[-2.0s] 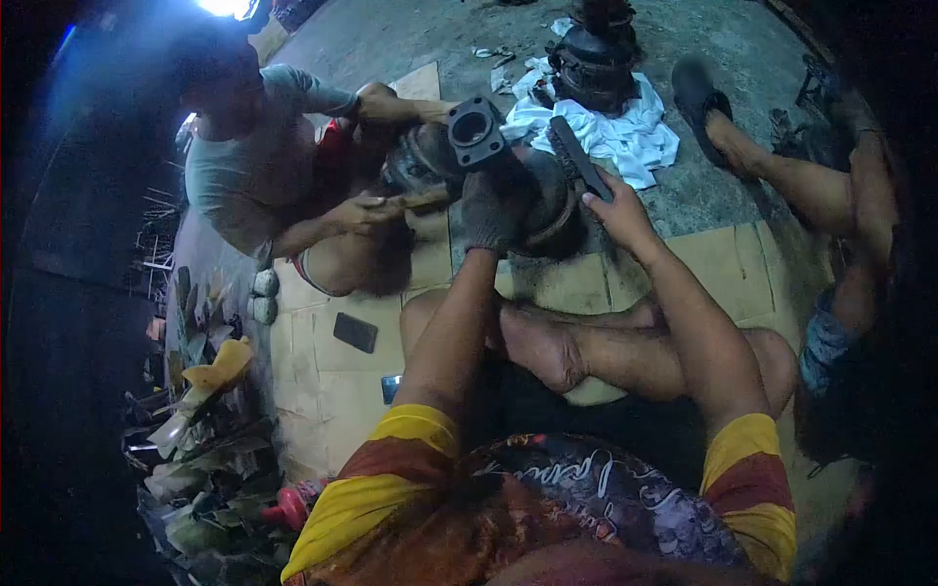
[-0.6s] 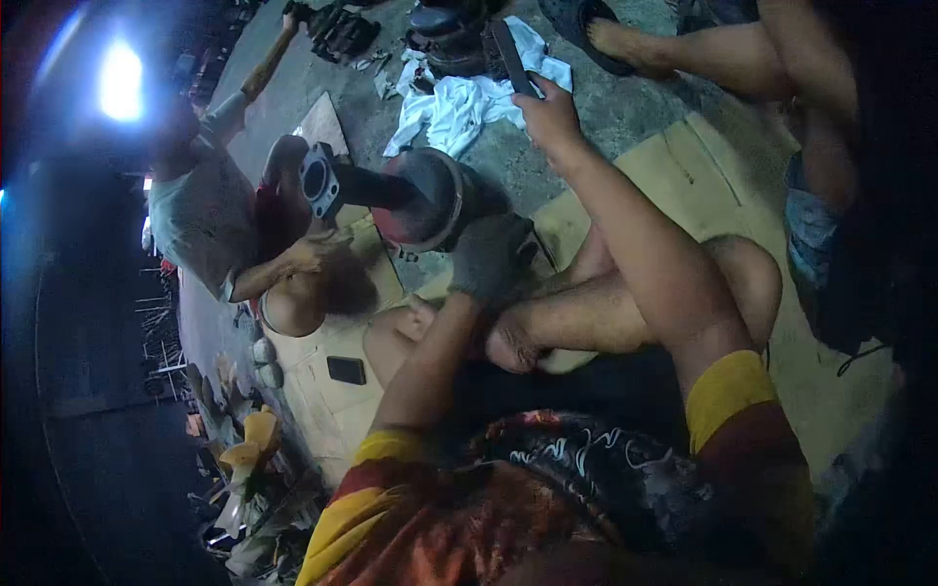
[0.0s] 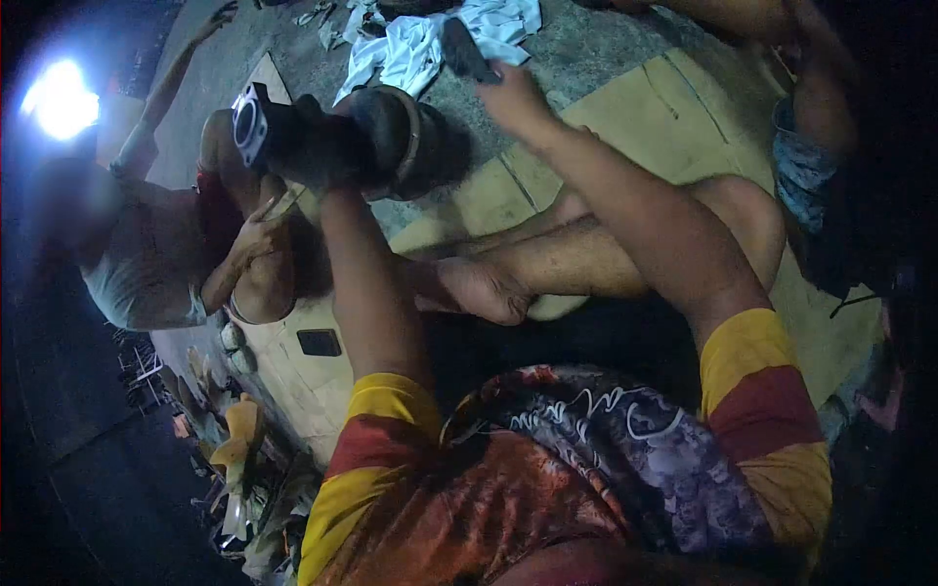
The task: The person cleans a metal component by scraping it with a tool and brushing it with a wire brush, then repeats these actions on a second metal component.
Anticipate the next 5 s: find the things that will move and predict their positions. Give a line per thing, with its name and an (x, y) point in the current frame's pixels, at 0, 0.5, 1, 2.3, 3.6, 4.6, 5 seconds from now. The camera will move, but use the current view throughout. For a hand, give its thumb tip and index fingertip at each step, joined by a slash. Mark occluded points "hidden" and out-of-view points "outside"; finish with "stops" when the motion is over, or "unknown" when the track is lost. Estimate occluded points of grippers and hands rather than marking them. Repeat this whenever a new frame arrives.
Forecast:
red and black metal chamber with flanged pipe: (344, 141) (334, 131) (364, 115) (339, 159) (341, 161) (340, 155) (340, 152)
black-handled wire brush: (469, 56) (411, 109) (439, 170) (438, 129) (454, 134) (446, 139) (455, 134)
left hand: (333, 113)/(315, 112) (283, 102)/(267, 98) (312, 59)/(286, 41) (311, 102)/(290, 100) (324, 111)/(294, 116) (331, 115)/(314, 118) (335, 116)/(301, 108)
right hand: (476, 90)/(481, 65) (427, 149)/(429, 117) (440, 203)/(447, 192) (444, 160)/(445, 138) (452, 168)/(447, 139) (444, 185)/(442, 158) (455, 176)/(452, 153)

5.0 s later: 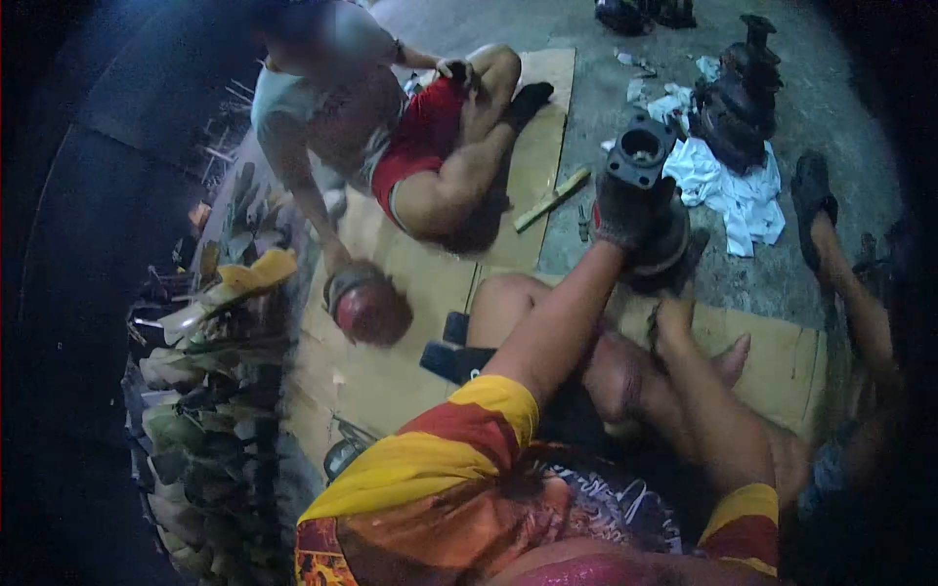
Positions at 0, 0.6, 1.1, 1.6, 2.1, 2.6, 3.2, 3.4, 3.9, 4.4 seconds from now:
black-handled wire brush: (686, 264) (681, 269) (685, 265) (685, 265) (687, 264) (690, 260) (699, 237) (688, 231) (735, 211) (700, 190)
right hand: (661, 289)/(671, 272) (664, 286)/(666, 274) (664, 286)/(671, 274) (667, 286)/(676, 268) (663, 289)/(675, 268) (669, 283)/(678, 266) (666, 290)/(702, 254) (657, 288)/(698, 253) (705, 252)/(731, 227) (699, 255)/(720, 213)

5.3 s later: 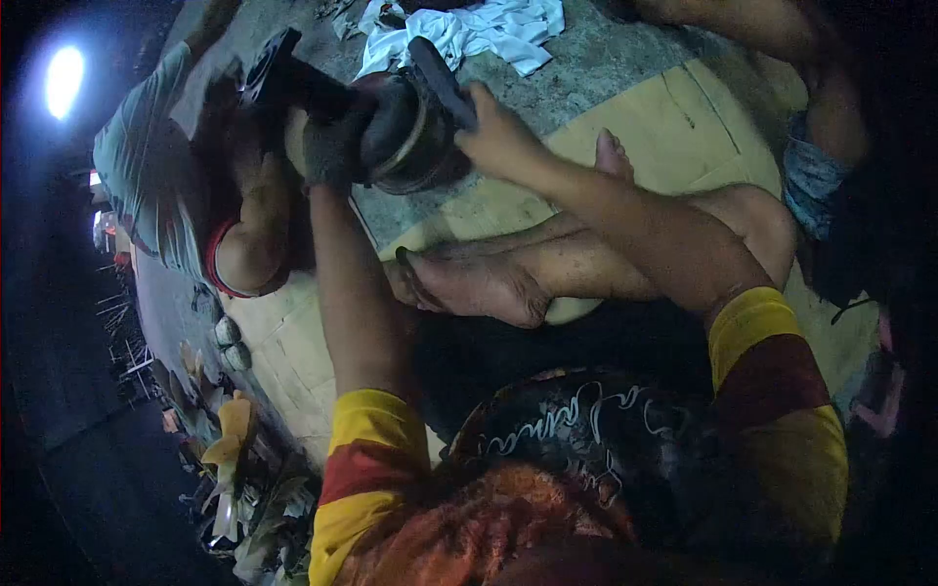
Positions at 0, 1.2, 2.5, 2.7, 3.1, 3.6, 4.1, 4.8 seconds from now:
red and black metal chamber with flanged pipe: (366, 117) (361, 130) (369, 105) (354, 154) (354, 135) (346, 168) (377, 116) (379, 124)
black-handled wire brush: (443, 84) (440, 99) (455, 132) (470, 85) (498, 77) (503, 61) (540, 41) (540, 21)
left hand: (368, 101)/(354, 99) (383, 111)/(351, 117) (415, 101)/(411, 100) (363, 148)/(366, 141) (338, 112)/(319, 100) (310, 151)/(288, 148) (270, 107)/(286, 90) (330, 86)/(311, 97)
right hand: (454, 137)/(460, 89) (452, 168)/(464, 113) (440, 192)/(469, 156) (460, 137)/(491, 106) (479, 118)/(507, 95) (492, 104)/(515, 80) (524, 63)/(546, 36) (535, 43)/(548, 19)

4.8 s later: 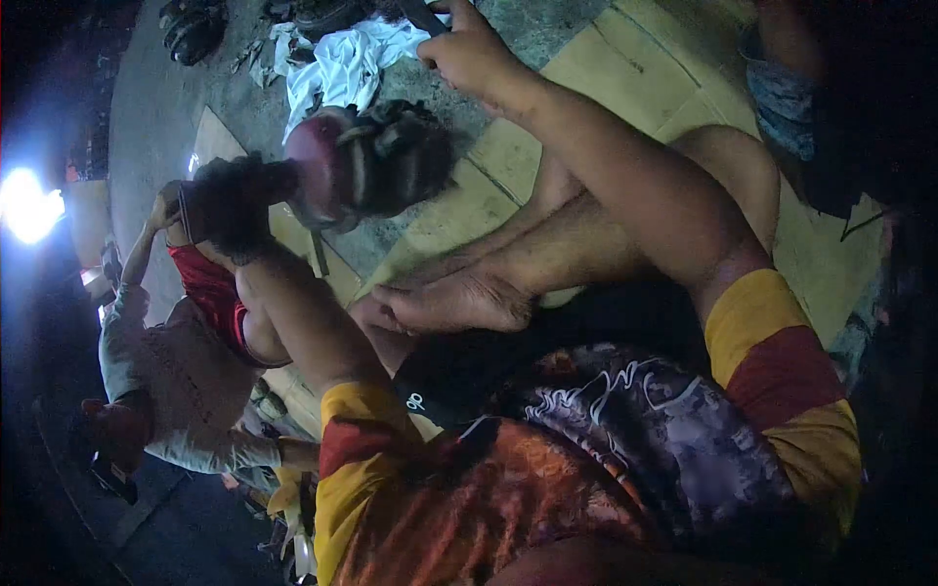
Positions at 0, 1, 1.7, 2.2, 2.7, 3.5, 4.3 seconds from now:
red and black metal chamber with flanged pipe: (311, 176) (315, 238) (293, 266) (294, 262) (335, 201) (306, 226) (320, 219)
black-handled wire brush: (421, 16) (307, 199) (320, 195) (349, 161) (432, 139) (260, 157) (263, 147)
left hand: (252, 159)/(240, 175) (265, 282)/(262, 267) (258, 271)/(258, 266) (269, 268)/(260, 259) (309, 206)/(296, 203) (284, 229)/(279, 222) (289, 224)/(286, 214)
right hand: (421, 44)/(431, 9) (345, 221)/(330, 187) (364, 213)/(338, 179) (410, 204)/(372, 157) (459, 190)/(455, 131) (316, 277)/(315, 241) (340, 209)/(342, 172)

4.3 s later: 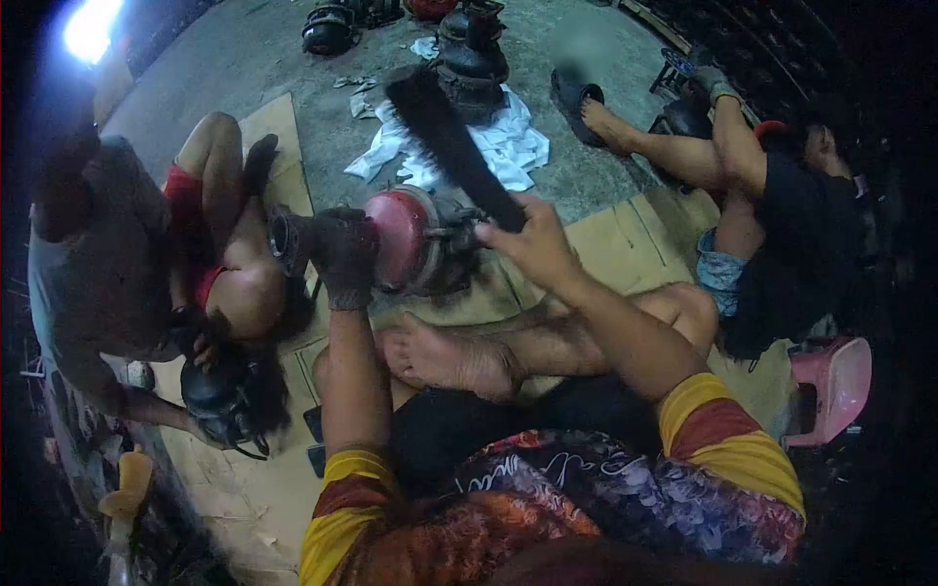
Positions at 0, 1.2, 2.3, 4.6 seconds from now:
red and black metal chamber with flanged pipe: (384, 240) (408, 222) (405, 231) (421, 218)
black-handled wire brush: (457, 149) (493, 176) (518, 166) (488, 178)
left hand: (356, 224)/(356, 216) (359, 211)/(372, 203) (328, 219)/(337, 213) (417, 208)/(408, 197)
right hand: (482, 229)/(488, 208) (506, 228)/(515, 223) (518, 224)/(524, 219) (523, 225)/(517, 209)

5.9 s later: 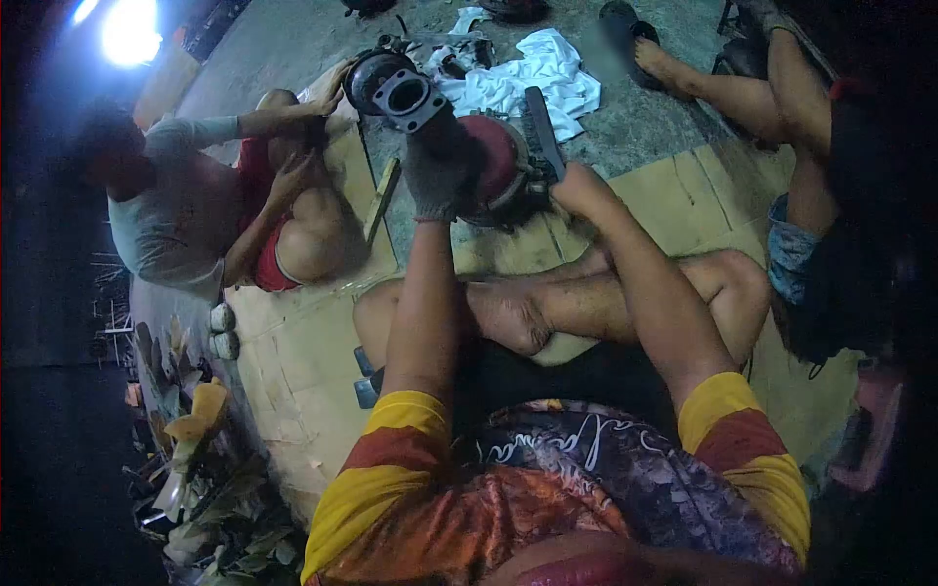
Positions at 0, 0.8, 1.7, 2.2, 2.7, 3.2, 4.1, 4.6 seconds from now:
red and black metal chamber with flanged pipe: (466, 152) (462, 152) (458, 149) (450, 138) stops
black-handled wire brush: (544, 135) (543, 145) (566, 148) (571, 145) (530, 50) (368, 122) (373, 103) (376, 96)
right hand: (560, 189)/(564, 182) (571, 191)/(576, 185) (567, 201)/(577, 188) (570, 205)/(576, 200) (537, 87)/(536, 74) (406, 83)/(380, 90) (416, 69)/(388, 73) (428, 69)/(399, 66)

